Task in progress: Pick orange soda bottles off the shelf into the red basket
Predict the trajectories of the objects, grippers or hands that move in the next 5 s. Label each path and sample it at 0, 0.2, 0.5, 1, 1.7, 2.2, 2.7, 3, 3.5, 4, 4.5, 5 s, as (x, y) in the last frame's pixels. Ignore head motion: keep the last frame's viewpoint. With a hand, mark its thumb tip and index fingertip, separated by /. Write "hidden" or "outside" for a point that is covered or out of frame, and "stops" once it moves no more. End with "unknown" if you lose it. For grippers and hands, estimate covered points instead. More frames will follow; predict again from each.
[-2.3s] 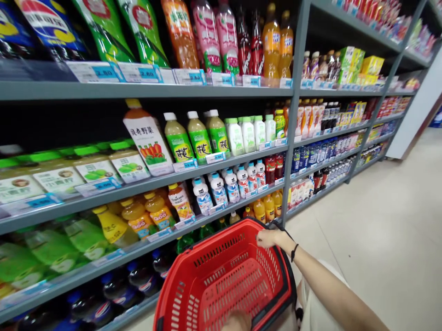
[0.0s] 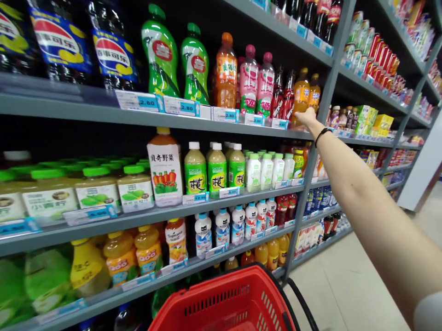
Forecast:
orange soda bottle with yellow cap: (300, 98) (302, 105) (304, 125) (313, 181) (196, 330) (193, 326) (207, 330) (210, 323) (203, 325) outside outside outside

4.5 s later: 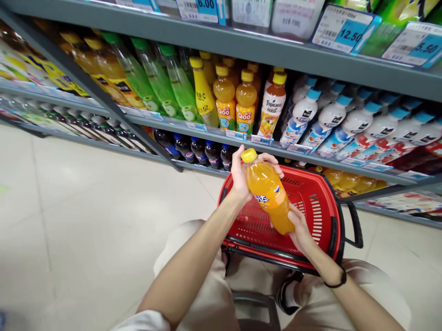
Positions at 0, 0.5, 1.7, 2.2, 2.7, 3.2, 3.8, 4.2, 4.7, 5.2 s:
orange soda bottle with yellow cap: (269, 192) (271, 194) (272, 194) (273, 195) (273, 194) (276, 185) (281, 189) (274, 182) (276, 183) (275, 186)
left hand: (243, 142)/(274, 165) (250, 145)/(271, 170) (259, 152)/(274, 169) (260, 152)/(273, 168) (261, 151)/(275, 169) (262, 146)/(278, 150) (271, 149)/(276, 145) (255, 139)/(258, 141) (255, 140)/(255, 146) (263, 145)/(261, 153)

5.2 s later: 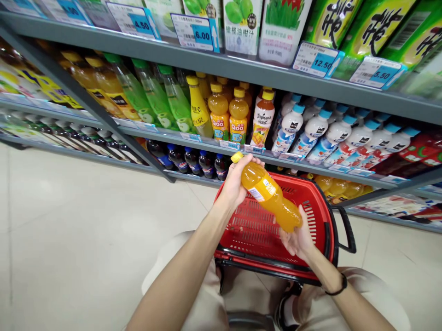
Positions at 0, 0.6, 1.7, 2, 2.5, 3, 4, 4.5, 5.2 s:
orange soda bottle with yellow cap: (268, 193) (265, 192) (270, 196) (269, 197) (274, 224) (281, 231) (286, 214) (279, 209) (280, 206)
left hand: (255, 154)/(253, 162) (248, 153)/(246, 159) (258, 157)/(257, 163) (257, 157)/(254, 165) (292, 218)/(283, 219) (291, 229)/(285, 227) (260, 209)/(255, 207) (259, 205)/(259, 206) (271, 210)/(265, 207)
right hand: (298, 205)/(273, 226) (288, 217)/(281, 211) (292, 211)/(279, 237) (291, 210)/(276, 235) (293, 206)/(296, 212) (288, 222)/(296, 225) (292, 209)/(300, 214) (283, 204)/(291, 207) (284, 203)/(287, 200)

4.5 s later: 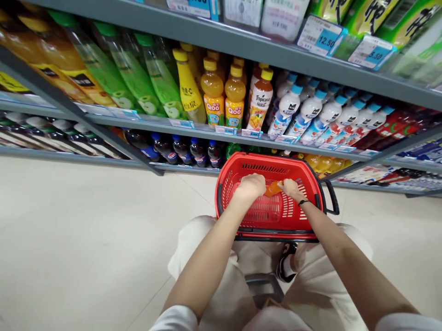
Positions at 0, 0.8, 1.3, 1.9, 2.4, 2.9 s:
left hand: (261, 185)/(260, 186) (271, 188)/(265, 186) (270, 188)/(264, 187) (267, 190)/(260, 191) stops
right hand: (278, 183)/(284, 185) (278, 183)/(281, 180) (275, 182)/(277, 178) (278, 182)/(279, 179) (274, 184)/(275, 179) (282, 178)/(285, 176)

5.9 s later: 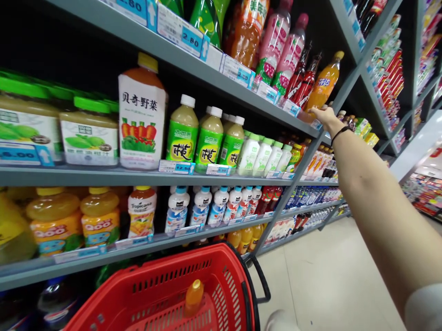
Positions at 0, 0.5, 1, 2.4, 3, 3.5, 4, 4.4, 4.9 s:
orange soda bottle with yellow cap: (323, 88) (340, 92) (377, 141) (161, 299) (162, 315) (160, 316) (169, 314) (164, 322) (154, 324)
right hand: (309, 110)/(312, 110) (318, 106)/(327, 101) (338, 145)/(338, 134) (192, 324)/outside outside outside outside outside outside

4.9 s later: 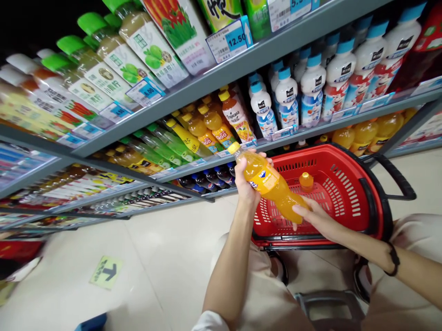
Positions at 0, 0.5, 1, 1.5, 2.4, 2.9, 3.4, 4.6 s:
orange soda bottle with yellow cap: (269, 184) (284, 181) (285, 183) (296, 191) (290, 205) (288, 197) (295, 199) (295, 199)
left hand: (247, 156)/(255, 153) (277, 160)/(268, 145) (283, 159)/(273, 150) (301, 176)/(289, 156) (276, 165)/(284, 169) (280, 162)/(286, 166) (286, 167)/(292, 167) (289, 173)/(294, 172)
right hand: (290, 208)/(286, 206) (299, 201)/(295, 196) (299, 189)/(287, 203) (300, 197)/(284, 217) (289, 207)/(285, 233) (296, 199)/(282, 204) unknown

